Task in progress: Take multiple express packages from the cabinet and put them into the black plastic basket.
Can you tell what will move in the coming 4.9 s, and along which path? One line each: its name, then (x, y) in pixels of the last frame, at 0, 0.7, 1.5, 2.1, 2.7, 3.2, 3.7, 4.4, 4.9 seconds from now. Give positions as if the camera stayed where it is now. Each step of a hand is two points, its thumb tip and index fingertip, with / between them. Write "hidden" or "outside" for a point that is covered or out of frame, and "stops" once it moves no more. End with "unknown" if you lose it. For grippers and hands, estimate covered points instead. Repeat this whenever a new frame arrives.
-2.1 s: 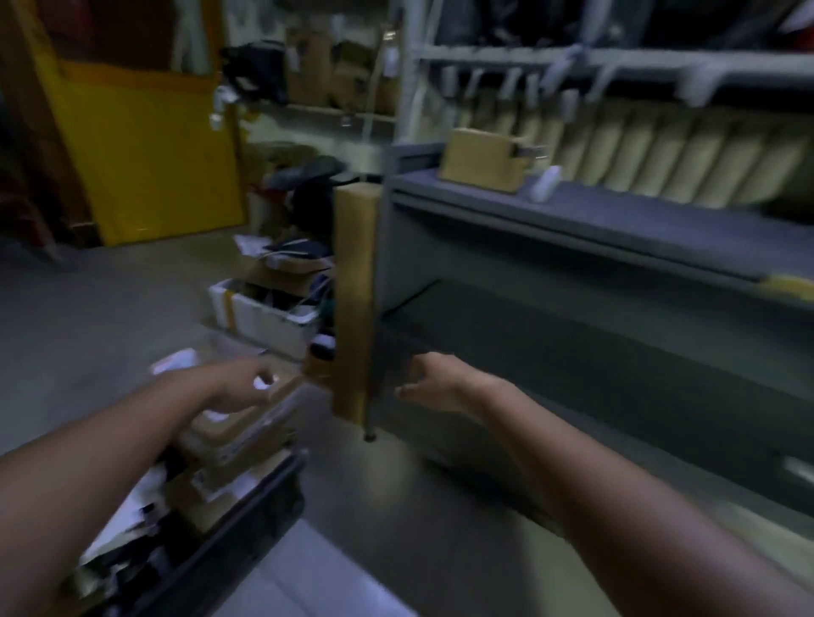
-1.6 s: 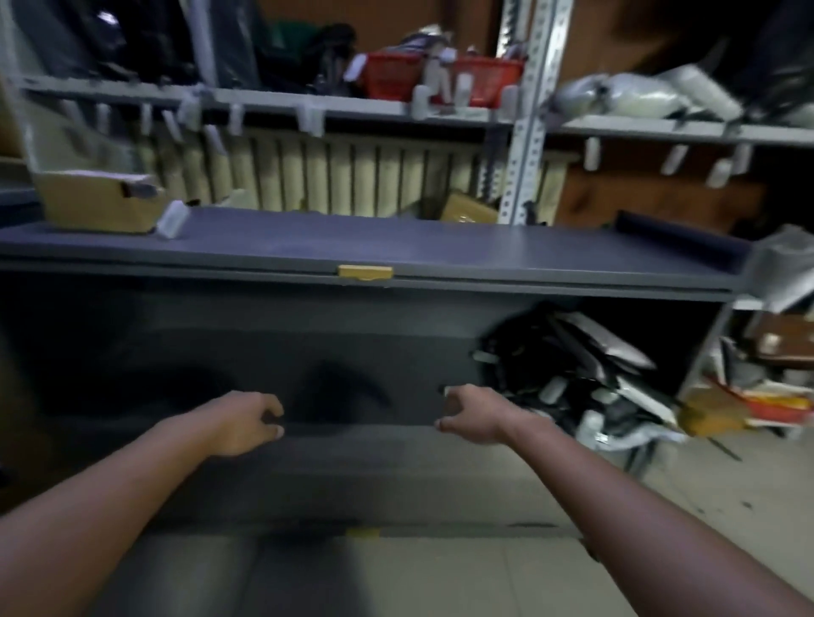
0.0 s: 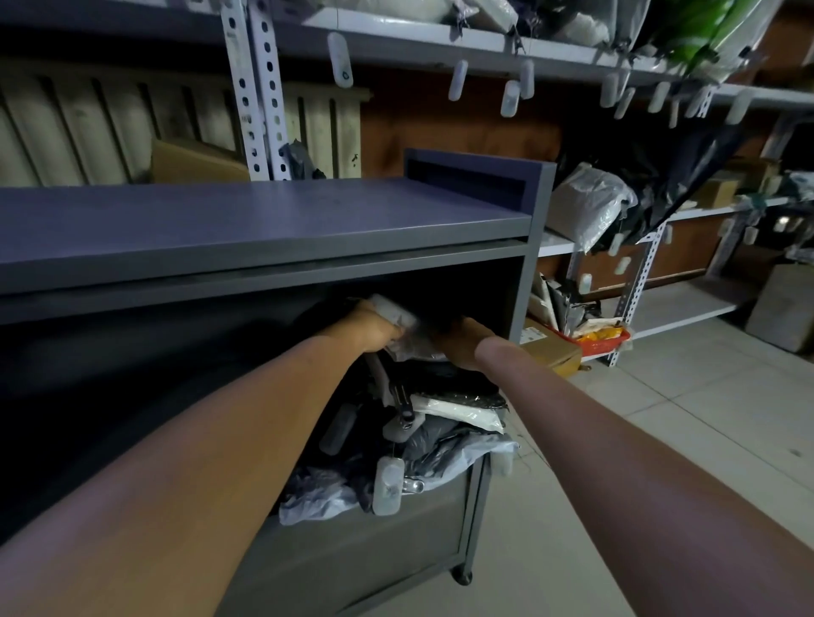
white bubble mailer: (406, 329) (362, 336) hidden hidden hidden hidden hidden hidden hidden
left hand: (395, 330)/(396, 324) (334, 350)/(336, 337) outside unknown
right hand: (437, 336)/(445, 339) (386, 348)/(417, 336) outside outside outside outside unknown

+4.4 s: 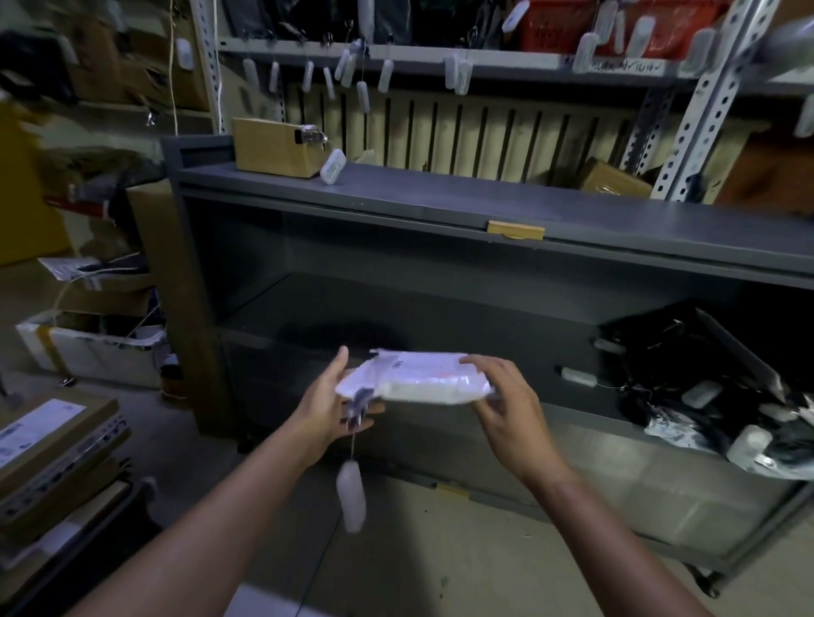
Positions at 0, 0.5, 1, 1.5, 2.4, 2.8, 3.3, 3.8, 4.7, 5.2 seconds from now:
white bubble mailer: (416, 378) (441, 368) (447, 398) (413, 354) (385, 403) (378, 402) (370, 370) (256, 404) outside outside
left hand: (351, 350)/(381, 375) (382, 373)/(378, 338) (409, 472)/(423, 378) (384, 364)/(389, 357) (358, 358)/(343, 313) (368, 380)/(369, 371) (343, 355)/(349, 353) (219, 394)/(229, 388) outside outside
right hand: (466, 390)/(456, 363) (468, 363)/(472, 394) (468, 367)/(480, 400) (485, 358)/(483, 367) (437, 374)/(425, 370) (432, 374)/(438, 348) (404, 371)/(411, 364) (306, 389)/(309, 379) outside outside

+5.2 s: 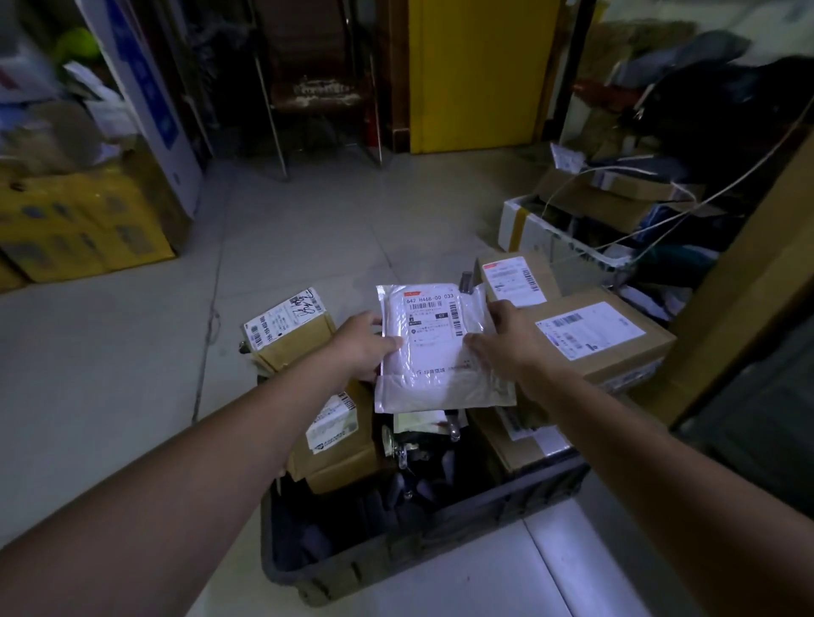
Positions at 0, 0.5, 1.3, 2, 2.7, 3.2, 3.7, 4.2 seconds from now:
white bubble mailer: (438, 347) (426, 359) (424, 377) (425, 373) (450, 387) stops
left hand: (400, 338)/(391, 321) (393, 355)/(390, 353) (397, 375)/(384, 371) (392, 361)/(387, 333) (699, 362)/(656, 320) unknown
right hand: (471, 331)/(481, 307) (452, 347)/(458, 325) (450, 365)/(450, 350) (443, 356)/(448, 354) outside unknown

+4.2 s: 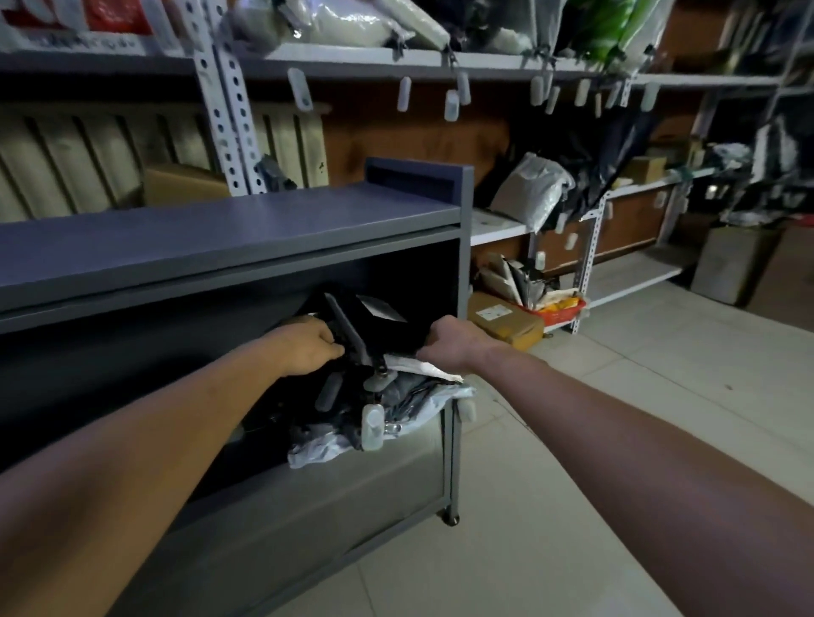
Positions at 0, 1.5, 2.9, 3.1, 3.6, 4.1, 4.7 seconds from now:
black bubble mailer: (356, 328) (330, 335) outside outside outside outside outside
left hand: (345, 347)/(333, 352) (298, 356)/(258, 337) outside outside outside outside outside
right hand: (418, 351)/(427, 352) (360, 348)/(383, 354) outside outside outside outside outside

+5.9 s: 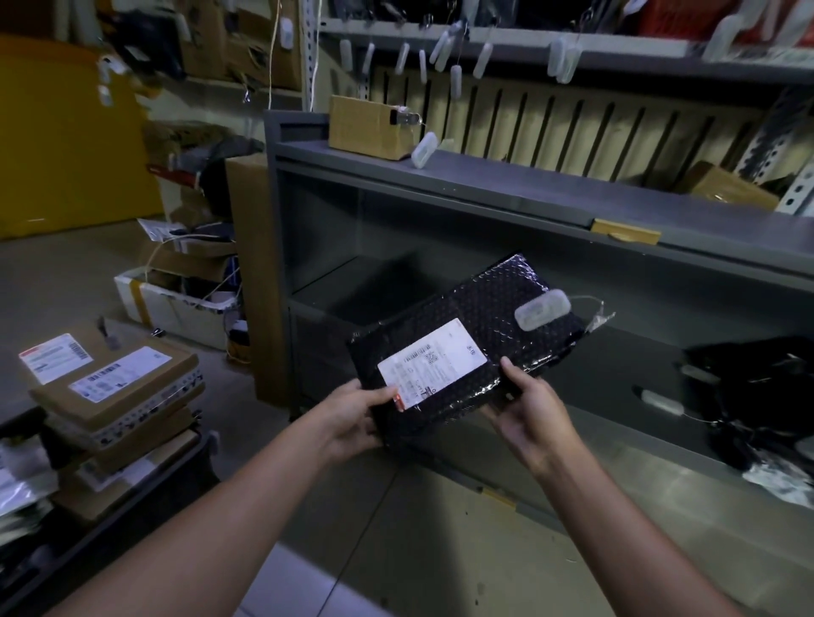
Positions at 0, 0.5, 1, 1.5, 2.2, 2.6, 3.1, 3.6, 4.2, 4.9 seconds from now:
black bubble mailer: (467, 347) (439, 344) (418, 393) (412, 340) (404, 339) (391, 348) (232, 334) outside outside outside
left hand: (399, 395)/(400, 385) (364, 341)/(362, 318) (355, 366)/(363, 352) (359, 340)/(329, 311) (372, 357)/(369, 336) (352, 355)/(335, 322) (171, 347)/(168, 305) outside outside outside
right hand: (494, 362)/(485, 353) (547, 364)/(578, 398) (487, 420)/(477, 404) (471, 383)/(462, 376) (453, 369)/(453, 350) (438, 372)/(437, 360) (288, 345)/(287, 340) (25, 378)/(36, 363) outside outside/(3, 434)

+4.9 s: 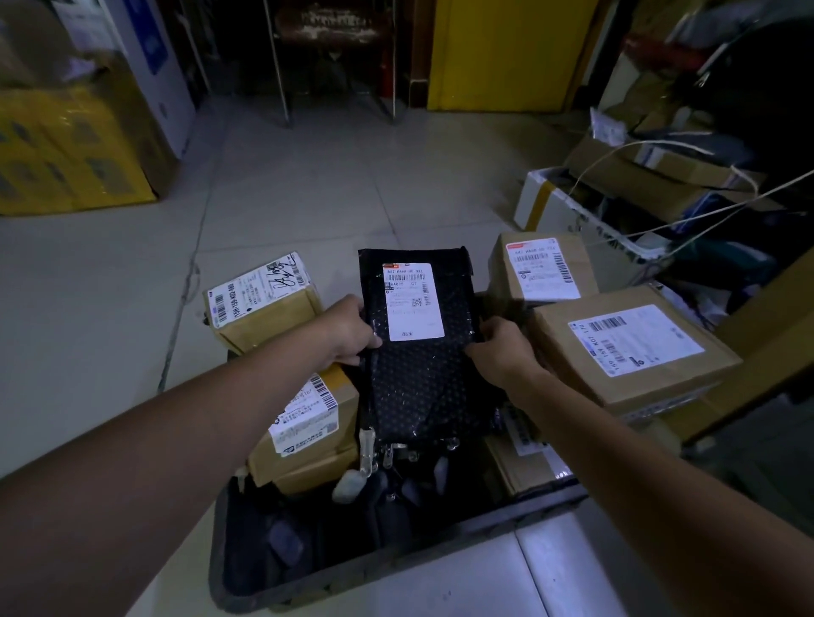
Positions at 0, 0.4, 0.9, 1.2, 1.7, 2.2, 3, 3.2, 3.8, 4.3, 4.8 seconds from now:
black bubble mailer: (421, 346) (417, 357) (421, 361) (423, 361) (415, 371) (415, 371) hidden hidden hidden hidden hidden
left hand: (377, 340)/(374, 312) (381, 353)/(377, 342) (387, 356)/(374, 338) (389, 344)/(371, 334) (403, 313)/(399, 303) outside unknown
right hand: (468, 343)/(471, 334) (470, 355)/(470, 345) (470, 363)/(467, 364) (459, 352)/(458, 360) (508, 300)/(512, 310) outside unknown

